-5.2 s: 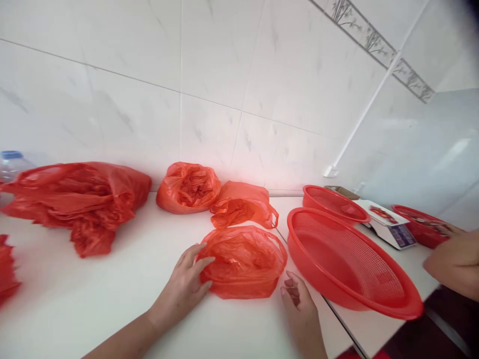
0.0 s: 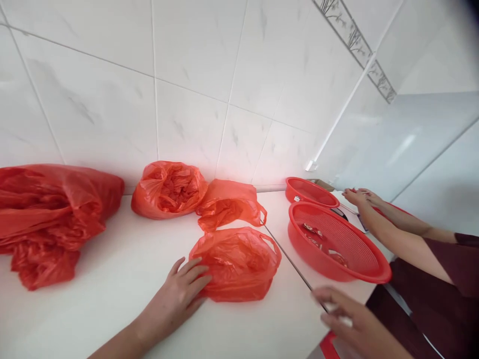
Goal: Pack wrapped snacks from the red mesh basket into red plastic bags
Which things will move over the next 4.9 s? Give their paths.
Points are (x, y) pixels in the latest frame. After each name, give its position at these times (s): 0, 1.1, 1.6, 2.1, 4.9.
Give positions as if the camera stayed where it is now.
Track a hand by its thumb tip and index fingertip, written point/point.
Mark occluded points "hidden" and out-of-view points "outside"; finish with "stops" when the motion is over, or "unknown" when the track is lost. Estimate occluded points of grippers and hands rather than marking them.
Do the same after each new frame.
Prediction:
red plastic bag: (236, 263) (236, 263) (233, 274) (226, 274) (222, 273)
bunch of red, white and yellow wrapped snacks: (333, 255) hidden hidden (307, 230) (213, 266)
left hand: (200, 291)/(215, 281) (189, 269)/(181, 251) (189, 264)/(183, 258) (176, 262)/(177, 259) (179, 265)/(180, 259)

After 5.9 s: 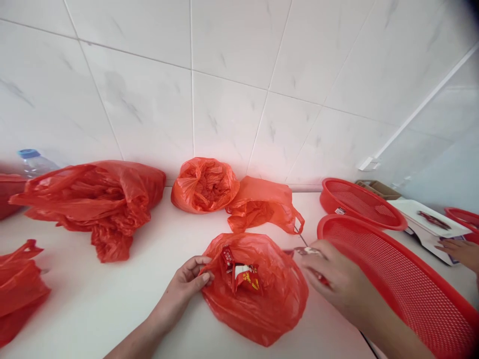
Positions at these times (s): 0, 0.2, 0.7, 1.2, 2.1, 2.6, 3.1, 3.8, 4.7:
red plastic bag: (254, 287) (248, 288) (252, 288) (254, 289) (257, 283) (255, 264) (261, 266) (234, 282) (235, 276)
bunch of small wrapped snacks: (308, 259) (270, 263) (264, 283) (264, 283) (260, 274) hidden hidden hidden hidden
left hand: (210, 273)/(211, 264) (210, 273)/(211, 264) (210, 272)/(212, 263) (210, 273)/(212, 265) (216, 253)/(211, 231) (207, 203)/(205, 176) (241, 235)/(231, 207) (234, 251)/(241, 245) (228, 240)/(228, 246)
right hand: (311, 266)/(307, 272) (272, 281)/(262, 279) (288, 260)/(282, 249) unknown

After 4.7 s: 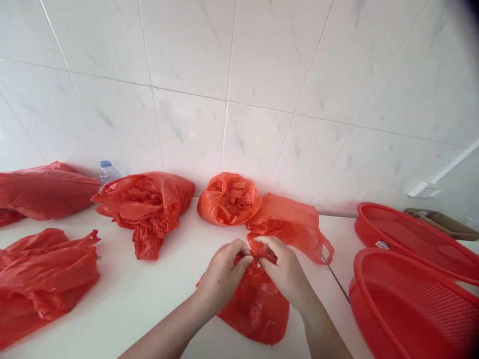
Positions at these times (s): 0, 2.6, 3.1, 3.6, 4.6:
red plastic bag: (253, 297) (170, 303) (113, 298) (36, 292) (36, 292)
red plastic bag: (271, 229) (271, 229) (271, 229) (261, 237) (236, 255)
left hand: (248, 257)/(248, 263) (127, 293)/(137, 288) unknown

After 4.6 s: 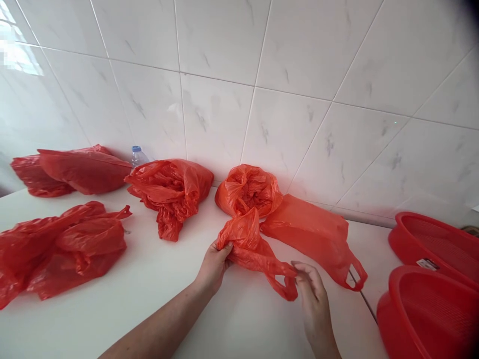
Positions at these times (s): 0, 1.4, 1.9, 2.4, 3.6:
red plastic bag: (251, 249) (275, 304) (267, 303) (260, 302) (257, 293)
left hand: (235, 242)/(235, 238) (247, 284)/(248, 291) outside (248, 266)/(244, 263) (231, 308)/(248, 267)

